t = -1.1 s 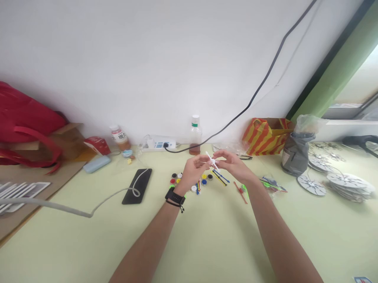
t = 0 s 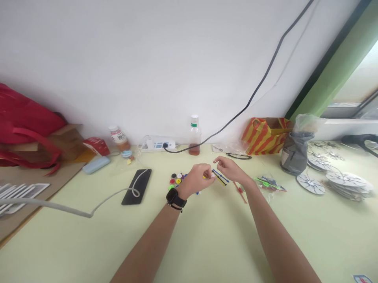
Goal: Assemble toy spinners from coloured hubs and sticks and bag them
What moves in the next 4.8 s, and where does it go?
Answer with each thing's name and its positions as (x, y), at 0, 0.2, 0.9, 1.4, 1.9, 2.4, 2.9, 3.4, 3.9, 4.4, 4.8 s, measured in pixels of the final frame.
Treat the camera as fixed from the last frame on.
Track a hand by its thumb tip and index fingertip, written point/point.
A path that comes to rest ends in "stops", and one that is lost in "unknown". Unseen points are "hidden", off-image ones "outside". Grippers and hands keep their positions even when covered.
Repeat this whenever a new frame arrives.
white stick: (215, 164) (222, 167) (220, 174) hidden hidden hidden hidden hidden hidden hidden hidden
red hub: (240, 190) (240, 190) (240, 190) (240, 190) (240, 190) (232, 180) (208, 161) (207, 171) (206, 190) stops
red stick: (240, 193) (240, 193) (240, 193) (240, 193) (240, 193) (232, 181) (209, 161) (213, 161) (222, 181) (224, 183) (225, 185)
black stick: (220, 178) (220, 178) (220, 178) (218, 185) (213, 183) stops
blue stick: (222, 175) (222, 175) (220, 176) (218, 178) (216, 181) stops
left hand: (216, 179)/(215, 179) (217, 190)/(218, 189) (212, 185)/(214, 181) (211, 186)/(212, 177) (205, 186)/(206, 176) (209, 172)/(210, 169) (210, 162)/(208, 157) (213, 177)/(210, 177) (207, 197)/(208, 196) (208, 193)/(208, 192) (207, 192)/(207, 191)
right hand: (219, 167)/(215, 165) (226, 172)/(221, 167) (220, 175)/(220, 175) (216, 182)/(215, 181) (242, 189)/(242, 185) (233, 180)/(231, 180) (210, 159)/(210, 162) (214, 168)/(213, 169) (224, 183)/(220, 175) (225, 184)/(227, 186) (225, 183)/(223, 180)

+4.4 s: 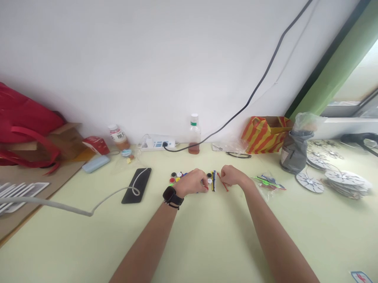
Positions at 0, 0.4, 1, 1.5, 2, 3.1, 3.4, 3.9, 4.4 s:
green stick: hidden hidden hidden hidden hidden (228, 172) (229, 176) (219, 178) hidden
left hand: (208, 192)/(208, 191) (207, 190)/(207, 190) (206, 186)/(210, 178) (206, 186)/(209, 178) (206, 173)/(208, 167) (218, 194)/(219, 193) (215, 194)/(215, 192) (210, 185)/(212, 174) (206, 188)/(206, 179)
right hand: (225, 183)/(226, 184) (225, 181)/(222, 179) (213, 186)/(217, 176) (221, 181)/(220, 175) (239, 183)/(242, 185) (229, 177)/(225, 172) (232, 179)/(229, 180) (220, 178)/(217, 178) (215, 181)/(210, 181)

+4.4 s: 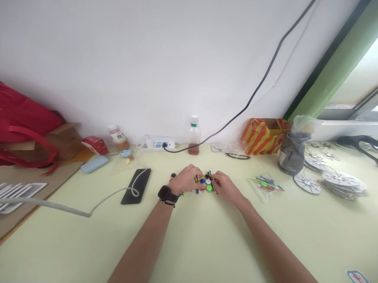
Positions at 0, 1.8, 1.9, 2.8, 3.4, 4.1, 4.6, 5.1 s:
clear plastic bag: (265, 187) (237, 180) (238, 178) (248, 155) (232, 146) (227, 154) stops
white hub: hidden hidden hidden hidden (225, 189) (213, 168) (219, 170) (222, 175)
white stick: hidden hidden hidden hidden hidden (215, 165) (220, 170) (225, 175)
left hand: (206, 189)/(206, 180) (222, 194)/(219, 193) (221, 194)/(217, 194) (219, 192)/(221, 188) (229, 194)/(227, 190) (218, 171)/(214, 162) (220, 173)/(220, 168) (222, 179)/(225, 177)
right hand: (214, 182)/(209, 182) (243, 175)/(247, 176) unknown

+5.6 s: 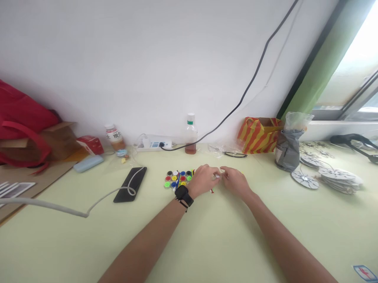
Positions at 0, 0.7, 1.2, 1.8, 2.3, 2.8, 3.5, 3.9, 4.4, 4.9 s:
black hub: hidden hidden hidden hidden (225, 171) (221, 171) (219, 176) (219, 178) hidden hidden
black stick: hidden hidden hidden (240, 160) (227, 170) (224, 172) (227, 171) stops
blue hub: (240, 191) (240, 191) (240, 191) (240, 191) (240, 191) (240, 191) (240, 191) (240, 191) (233, 185) (227, 179)
blue stick: (241, 191) (241, 191) (241, 191) (241, 191) (241, 191) (241, 191) (241, 191) (241, 191) (253, 198) (228, 182)
left hand: (219, 178)/(221, 177) (214, 184)/(216, 175) (215, 182)/(217, 181) (224, 178)/(225, 170) (227, 178)/(229, 172) (222, 177)/(225, 174) (222, 180)/(223, 182) (219, 180)/(222, 177) (218, 182)/(220, 177) (231, 186)/(229, 176)
right hand: (225, 175)/(220, 170) (236, 179)/(237, 179) (243, 176)/(241, 178) (236, 163)/(237, 165) (224, 164)/(223, 169) (224, 175)/(222, 175) (226, 174)/(225, 174) (233, 183)/(236, 184) (244, 191)/(246, 188) (226, 173)/(227, 173)

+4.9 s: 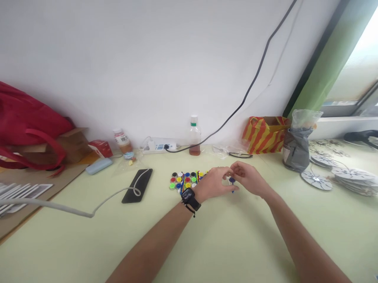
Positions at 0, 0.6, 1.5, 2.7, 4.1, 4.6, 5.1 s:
blue hub: (232, 180) (225, 171) (224, 186) hidden hidden (219, 179) (219, 179)
blue stick: (233, 183) (226, 172) (231, 177) (235, 182) stops
green hub: hidden hidden hidden (228, 166) (224, 183) stops
green stick: hidden hidden hidden (231, 164) (239, 173) (235, 179) (235, 179)
left hand: (237, 187)/(234, 177) (227, 175)/(229, 172) (224, 187)/(227, 188) (229, 170)/(229, 164) (227, 187)/(227, 187) (220, 181)/(222, 177) (228, 177)/(229, 170)
right hand: (231, 174)/(232, 174) (227, 171)/(224, 170) (234, 180)/(233, 179) (230, 166)/(230, 166) (242, 174)/(239, 170) (250, 172)/(249, 173) (234, 172)/(233, 172)

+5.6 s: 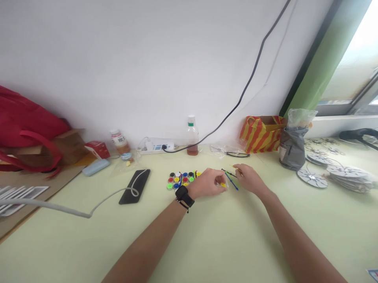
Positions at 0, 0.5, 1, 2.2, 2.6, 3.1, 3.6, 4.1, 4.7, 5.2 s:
blue stick: (232, 182) (232, 182) (232, 182) (232, 182) (232, 182) (232, 182) (232, 182) (233, 192) (232, 191) hidden
green stick: (231, 179) (231, 179) (231, 179) hidden hidden hidden hidden hidden (233, 190) hidden
yellow stick: (237, 171) (236, 176) (236, 176) (236, 176) (236, 176) (236, 176) (232, 171) (231, 176) (229, 181) hidden
red hub: (255, 188) (255, 188) (250, 177) hidden (220, 183) hidden hidden hidden (223, 185) hidden
red stick: (258, 190) (258, 190) (250, 177) (228, 176) (228, 179) (228, 179) (228, 179) (229, 188) (228, 187) hidden
left hand: (227, 189)/(226, 188) (223, 193)/(225, 182) (219, 187)/(221, 179) (228, 194)/(228, 189) (226, 187)/(226, 182) (225, 186)/(227, 181) (225, 186)/(226, 182) (226, 187)/(225, 182) (221, 188)/(220, 181) (192, 180)/(195, 172)
right hand: (237, 172)/(231, 169) (250, 175)/(258, 178) (250, 180)/(249, 180) (231, 176)/(228, 180) (238, 175)/(238, 173) (245, 179)/(242, 181) (230, 173)/(230, 176) (229, 179)/(225, 179) (232, 183)/(230, 185) (223, 181)/(222, 169)

